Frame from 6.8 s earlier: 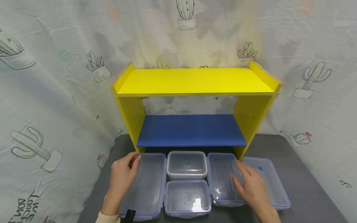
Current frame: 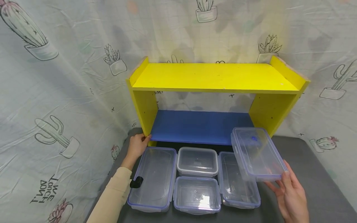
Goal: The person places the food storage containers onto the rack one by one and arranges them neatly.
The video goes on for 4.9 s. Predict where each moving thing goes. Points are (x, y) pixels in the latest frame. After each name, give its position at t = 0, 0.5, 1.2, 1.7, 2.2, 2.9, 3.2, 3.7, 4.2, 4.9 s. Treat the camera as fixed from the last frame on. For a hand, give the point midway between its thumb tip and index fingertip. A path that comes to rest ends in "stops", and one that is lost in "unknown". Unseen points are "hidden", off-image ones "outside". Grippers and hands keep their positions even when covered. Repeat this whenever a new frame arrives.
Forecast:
clear container with blue valve on lid: (258, 153) (255, 147) (252, 139) (250, 134) (249, 132) (249, 131) (249, 131) (248, 129) (246, 126) (245, 123)
right hand: (284, 167) (280, 160) (275, 150) (272, 145) (269, 141) (260, 149) (251, 153) (249, 151) (247, 148) (242, 145)

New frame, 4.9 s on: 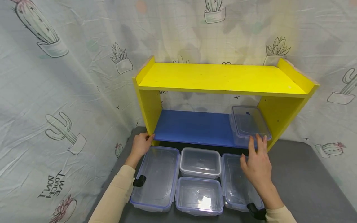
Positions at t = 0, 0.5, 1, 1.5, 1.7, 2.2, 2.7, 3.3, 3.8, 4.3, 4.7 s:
right hand: (247, 147) (247, 145) (254, 145) (257, 151) (258, 153) (258, 162) (256, 169) (255, 176) (256, 180) (256, 186) (257, 186)

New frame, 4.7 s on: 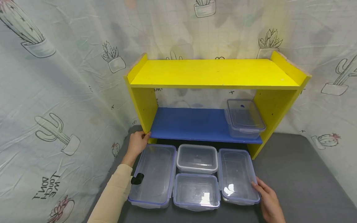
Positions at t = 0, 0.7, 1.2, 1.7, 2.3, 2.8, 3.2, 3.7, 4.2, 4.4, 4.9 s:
clear rectangular container with blue-rimmed lid: (238, 176) (239, 175) (239, 173) (239, 174) (239, 173) (241, 173) (243, 172) (242, 173) (242, 172) (240, 170) (235, 167)
right hand: (253, 181) (256, 179) (257, 184) (258, 183) (260, 183) (262, 185) (264, 185) (264, 185) (264, 184) (262, 183) (257, 181)

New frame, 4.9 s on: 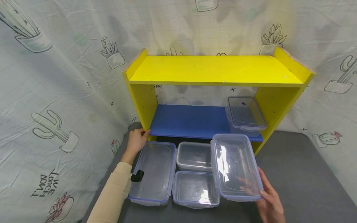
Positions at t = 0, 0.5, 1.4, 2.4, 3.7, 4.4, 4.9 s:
clear rectangular container with blue-rimmed lid: (237, 167) (231, 164) (221, 157) (215, 150) (212, 141) (211, 136) (210, 132)
right hand: (258, 180) (253, 176) (242, 169) (236, 162) (232, 152) (231, 147) (230, 144)

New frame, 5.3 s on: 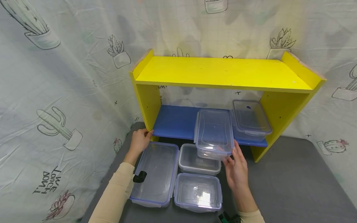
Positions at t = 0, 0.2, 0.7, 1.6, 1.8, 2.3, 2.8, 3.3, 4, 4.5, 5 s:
clear rectangular container with blue-rimmed lid: (214, 133) (214, 133) (215, 132) (215, 130) (215, 130) (215, 127) (215, 124) (214, 121) (213, 117) stops
right hand: (233, 144) (233, 144) (230, 146) (214, 150) (213, 148) (213, 144) (214, 141) (213, 137) (213, 133) stops

